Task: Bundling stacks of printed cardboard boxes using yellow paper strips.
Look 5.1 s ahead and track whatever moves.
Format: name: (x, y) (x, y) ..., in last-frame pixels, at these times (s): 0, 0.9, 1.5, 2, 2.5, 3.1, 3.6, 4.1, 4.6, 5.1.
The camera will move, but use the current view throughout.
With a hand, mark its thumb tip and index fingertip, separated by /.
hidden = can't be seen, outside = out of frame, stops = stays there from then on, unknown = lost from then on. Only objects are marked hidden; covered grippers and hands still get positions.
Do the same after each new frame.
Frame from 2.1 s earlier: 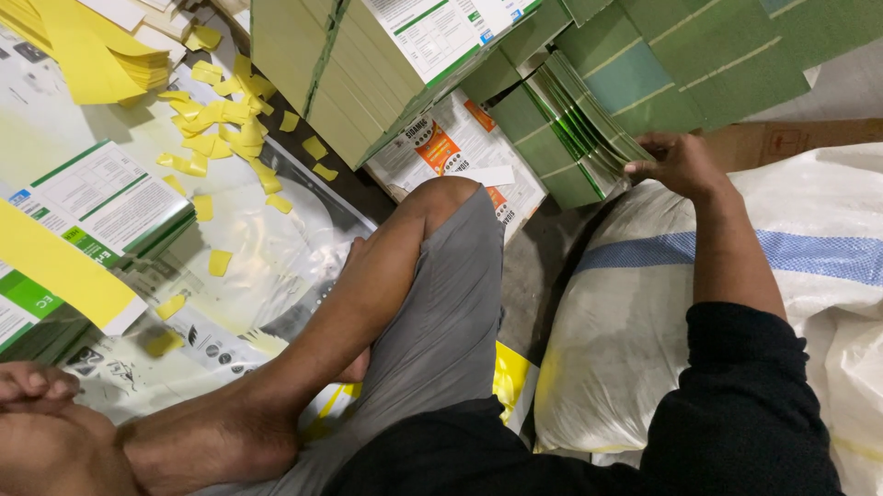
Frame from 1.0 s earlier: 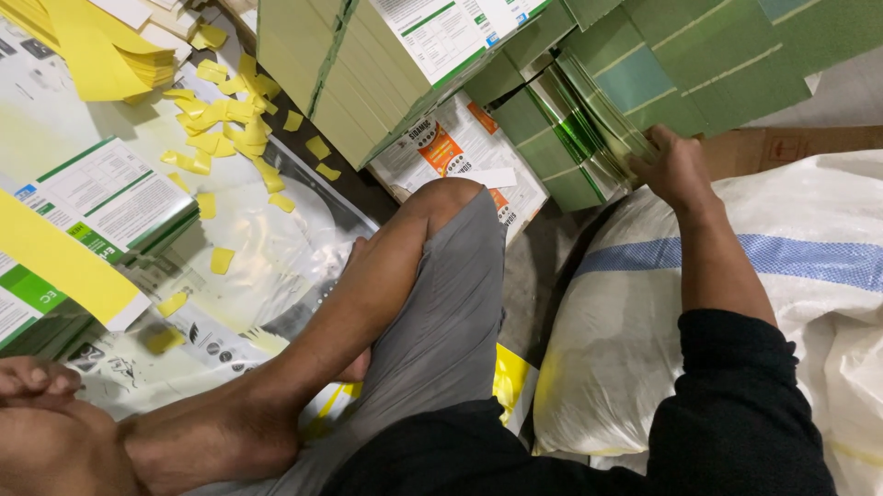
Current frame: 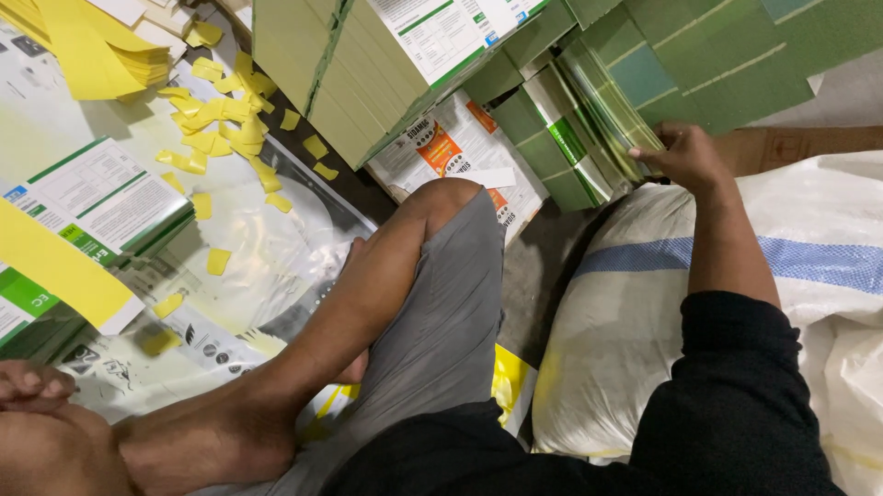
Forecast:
stack of green and white printed flat boxes: (607, 113) (587, 122) (620, 114) (377, 266) (48, 375) (40, 237) (19, 251) (17, 246) (30, 261) (56, 258)
left hand: (0, 397)/(32, 400) outside/(25, 402) (6, 367)/(41, 383) (94, 375)/(191, 326) outside outside outside outside outside outside
right hand: (634, 152)/(651, 137) (611, 169)/(623, 127) (660, 155)/(673, 151) (471, 273)/(456, 240) (170, 319)/(80, 243) (173, 202)/(151, 173) (140, 201)/(116, 120) (139, 189)/(112, 145) (157, 203)/(150, 128) (187, 203)/(188, 208)

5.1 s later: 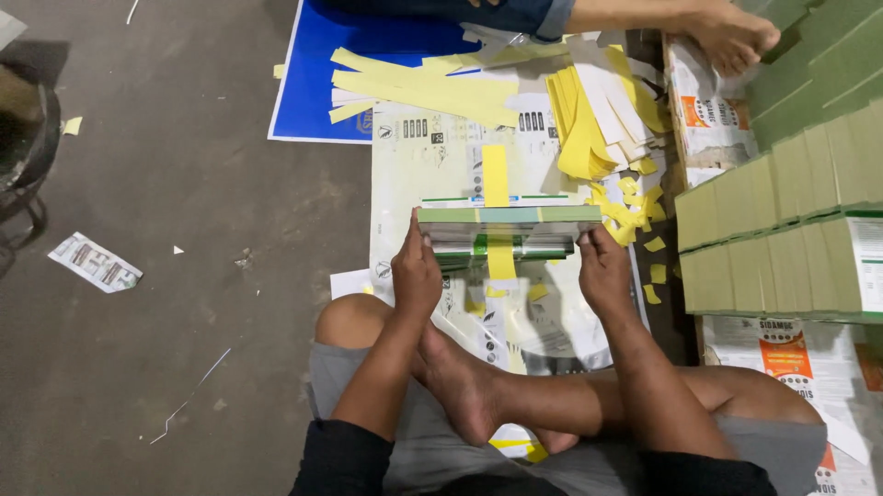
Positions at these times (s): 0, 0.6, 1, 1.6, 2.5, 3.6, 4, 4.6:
left hand: (426, 240)/(413, 206) (433, 242)/(414, 210) (428, 239)/(416, 211) (425, 239)/(423, 212) (421, 230)/(419, 223) (430, 229)/(403, 183) (440, 270)/(450, 179) (433, 264)/(449, 178)
right hand: (582, 238)/(577, 240) (579, 233)/(580, 225) (584, 232)/(583, 225) (586, 233)/(593, 238) (578, 223)/(573, 219) (573, 212)/(587, 188) (551, 266)/(519, 175) (555, 262)/(519, 180)

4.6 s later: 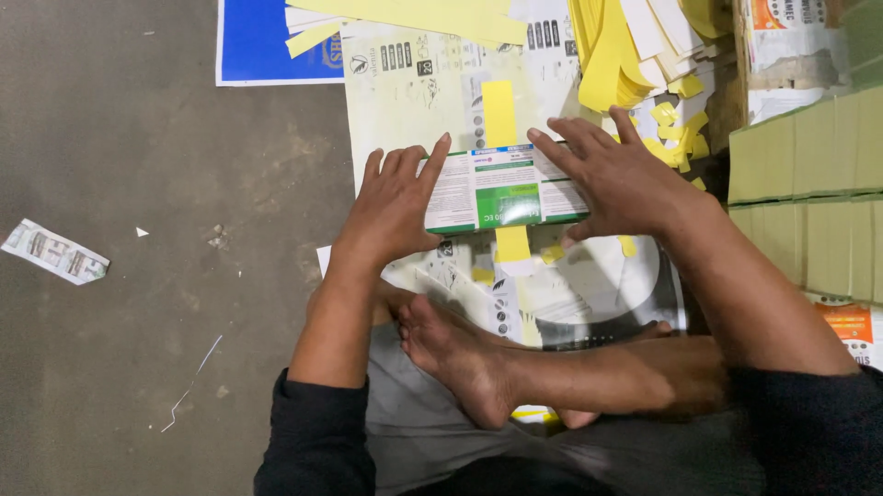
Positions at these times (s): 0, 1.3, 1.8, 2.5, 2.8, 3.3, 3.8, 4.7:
stack of green and white printed flat boxes: (505, 186) (502, 181) (498, 182) (496, 183) (493, 190) (486, 186) stops
yellow paper strip with white back: (501, 135) (501, 135) (501, 135) (501, 135) (493, 127) (488, 175) stops
left hand: (429, 246)/(443, 139) (433, 192)/(397, 185) (430, 196)/(425, 199) (484, 229)/(475, 199) (487, 238)/(476, 211) (483, 234)/(472, 209) (483, 230)/(471, 202) (460, 215)/(478, 195)
right hand: (578, 239)/(534, 136) (608, 173)/(618, 157) (579, 186)/(574, 173) (550, 130)/(567, 88) (499, 101)/(518, 63) (506, 202)/(502, 194) (516, 210)/(500, 196) (505, 214)/(514, 208)

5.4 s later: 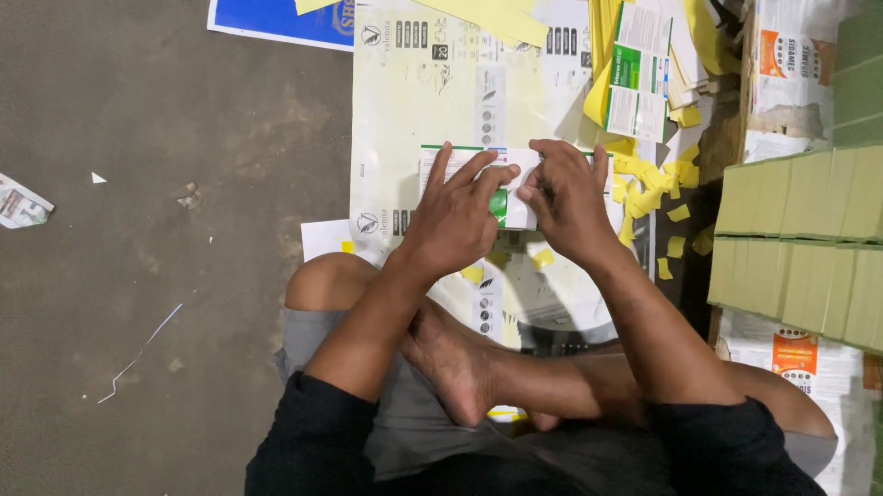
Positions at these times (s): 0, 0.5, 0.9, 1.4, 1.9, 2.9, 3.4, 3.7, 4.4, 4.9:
stack of green and white printed flat boxes: (515, 187) (519, 189) (522, 190) (523, 193) (516, 189) (522, 187) (533, 196) (542, 188) (537, 199) (537, 199)
yellow paper strip with white back: (521, 185) (525, 187) (531, 193) (528, 206) (526, 218) (528, 212) (544, 199) stops
single green and white printed flat box: (639, 70) (639, 70) (639, 70) (639, 70) (639, 70) (639, 70) (639, 70) (639, 70) (639, 70) (662, 76)
left hand: (479, 215)/(510, 173) (477, 209)/(496, 163) (453, 234)/(456, 194) (529, 194)/(548, 123) (547, 167)/(570, 83) (534, 172)/(537, 130) (470, 195)/(423, 144) (459, 194)/(437, 166) (365, 177)/(376, 166) (366, 171)/(387, 169)
right hand: (520, 195)/(533, 189) (512, 182)/(549, 142) (527, 163)/(554, 132) (531, 166)/(552, 130) (532, 166)/(552, 129) (534, 165)/(551, 131) (652, 171)/(661, 150) (622, 213)/(619, 187) (638, 192)/(636, 197) (676, 129)/(668, 137)

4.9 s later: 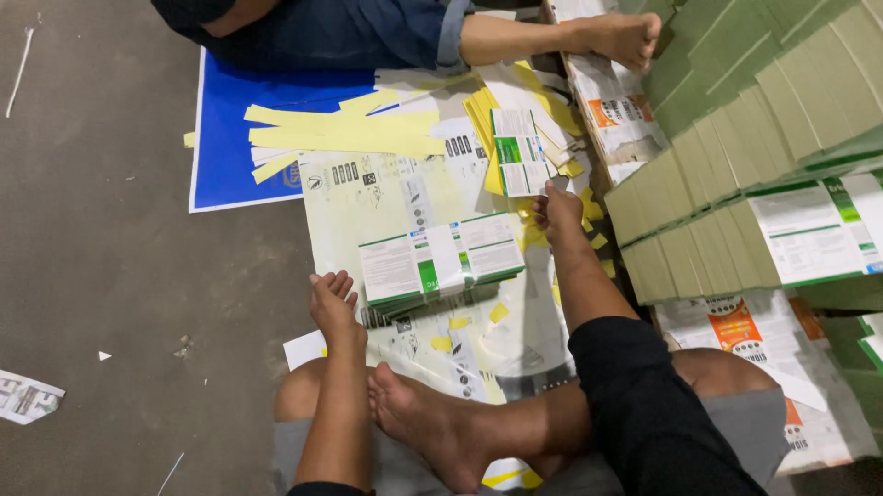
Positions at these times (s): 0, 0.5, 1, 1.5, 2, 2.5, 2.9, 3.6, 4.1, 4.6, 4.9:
single green and white printed flat box: (520, 152) (406, 170) (351, 166) stops
yellow paper strip with white back: hidden hidden (483, 148) (461, 224) (487, 237) (489, 210) (489, 207) (477, 208) (482, 228) (443, 220) (419, 243)
left hand: (311, 277)/(331, 272) (321, 271)/(341, 269) (321, 272)/(342, 269) (403, 291)/(409, 297) (465, 307)/(466, 311) (475, 312)/(479, 309) (480, 316)/(484, 313) (477, 314)/(481, 309) (471, 314)/(471, 309) (472, 313)/(476, 308) (465, 300)/(472, 314)
right hand: (548, 183)/(547, 190) (490, 178)/(498, 164) (502, 182)/(503, 176) (502, 271)/(490, 253) (491, 316)/(475, 293) (482, 312)/(481, 285) (483, 314)/(481, 282) (483, 310)/(494, 295) (488, 304)/(491, 286) (482, 307)/(481, 298) (478, 321)/(473, 308)

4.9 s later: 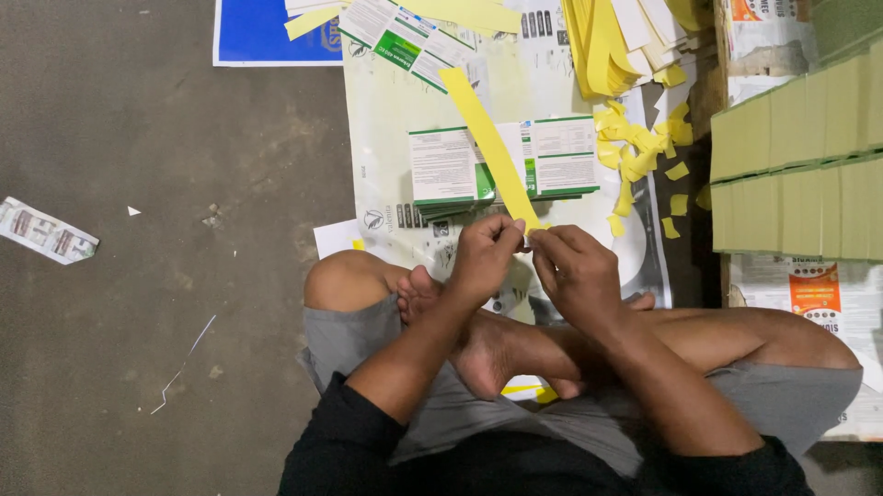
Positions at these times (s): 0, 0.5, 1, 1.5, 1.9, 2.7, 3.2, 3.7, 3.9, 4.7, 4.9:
yellow paper strip with white back: (487, 147) (513, 147) (509, 157) (520, 139) stops
left hand: (522, 223)/(525, 239) (517, 224)/(522, 239) (505, 226)/(511, 243) (455, 223)/(473, 243) (480, 248)/(479, 280) (468, 245)/(468, 276) (477, 242)/(475, 273) (479, 243)/(477, 272) (480, 242)/(476, 271) (486, 240)/(483, 268) (489, 240)/(485, 265)
right hand: (536, 249)/(534, 233) (689, 176)/(690, 166) (630, 194)/(637, 175) (679, 214)/(673, 214) outside outside outside outside outside outside outside

